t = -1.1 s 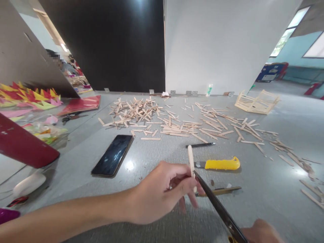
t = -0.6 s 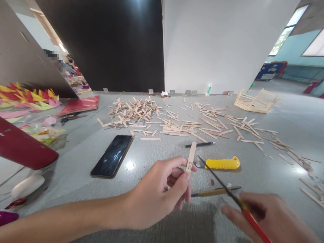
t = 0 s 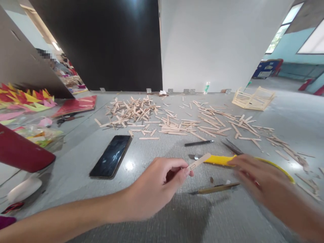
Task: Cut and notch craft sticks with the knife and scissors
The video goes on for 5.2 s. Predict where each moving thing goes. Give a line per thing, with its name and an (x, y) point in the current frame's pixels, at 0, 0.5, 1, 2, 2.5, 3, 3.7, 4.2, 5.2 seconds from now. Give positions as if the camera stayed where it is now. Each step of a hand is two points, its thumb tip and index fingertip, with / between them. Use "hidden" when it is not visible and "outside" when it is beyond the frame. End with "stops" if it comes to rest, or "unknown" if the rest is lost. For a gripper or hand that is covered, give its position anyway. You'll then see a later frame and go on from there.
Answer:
wooden craft stick with pen marks: (196, 164) (198, 166) (190, 172) (186, 174) (184, 174) (185, 175) (183, 175) (183, 173) (183, 172)
slim brass-colored carving knife: (215, 189) (213, 193) (260, 199) (205, 186) (198, 189) (198, 188) (198, 193) (201, 189) (198, 189)
left hand: (192, 170)/(192, 185) (194, 172)/(193, 189) (194, 181)/(192, 184) (195, 182)/(190, 178) (193, 183)/(190, 178) (191, 189)/(190, 175) (192, 189)/(189, 174) (193, 182)/(188, 175) (193, 182)/(188, 177)
right hand: (243, 171)/(231, 167) (235, 199)/(208, 189) (247, 200)/(238, 194) (209, 199)/(201, 197) (202, 201)/(190, 187) (203, 198)/(190, 181) (204, 202)/(190, 183) (201, 196)/(189, 182) (199, 197)/(188, 180)

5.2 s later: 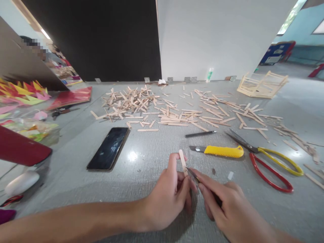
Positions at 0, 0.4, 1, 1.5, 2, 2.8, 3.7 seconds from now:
wooden craft stick with pen marks: (184, 165) (184, 165) (187, 164) (188, 164) (187, 164) (186, 162) (197, 156)
slim brass-colored carving knife: (200, 184) (201, 183) (201, 179) (204, 176) (202, 176) (202, 177) hidden
left hand: (194, 175)/(189, 170) (195, 174)/(189, 168) (196, 175)/(195, 162) (196, 177)/(194, 163) (196, 176)/(194, 159) (193, 174)/(192, 154) (188, 161)/(182, 181)
right hand: (201, 189)/(189, 172) (202, 190)/(189, 172) (221, 194)/(194, 173) (208, 181)/(197, 183) (207, 181)/(195, 177) (197, 174)/(199, 192) (211, 163)/(203, 156)

